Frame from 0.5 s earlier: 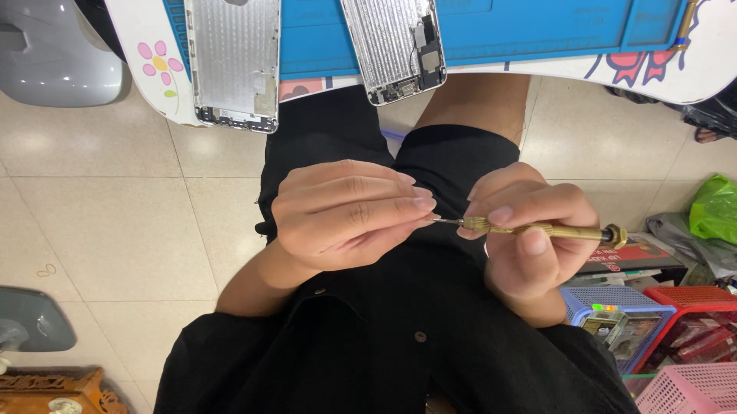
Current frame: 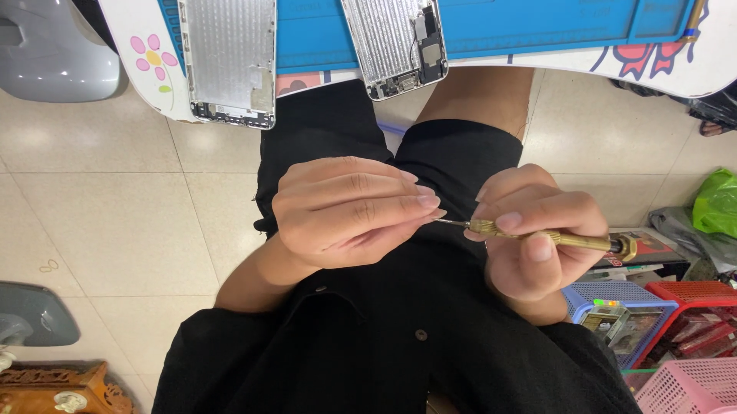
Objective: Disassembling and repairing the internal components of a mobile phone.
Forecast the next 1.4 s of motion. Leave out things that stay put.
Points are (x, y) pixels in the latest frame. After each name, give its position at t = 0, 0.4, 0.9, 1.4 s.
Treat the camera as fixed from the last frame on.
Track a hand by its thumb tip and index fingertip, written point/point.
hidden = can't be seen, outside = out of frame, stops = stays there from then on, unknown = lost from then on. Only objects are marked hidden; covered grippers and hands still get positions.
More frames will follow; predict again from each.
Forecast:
brass precision screwdriver: (548, 237) (542, 231) (537, 231) (531, 227)
left hand: (442, 209)/(428, 197) (440, 205)/(433, 196) (432, 218)/(430, 202) (429, 218)/(427, 199)
right hand: (538, 235)/(516, 218) (530, 228)/(511, 212) (523, 227)/(503, 215) (521, 224)/(501, 212)

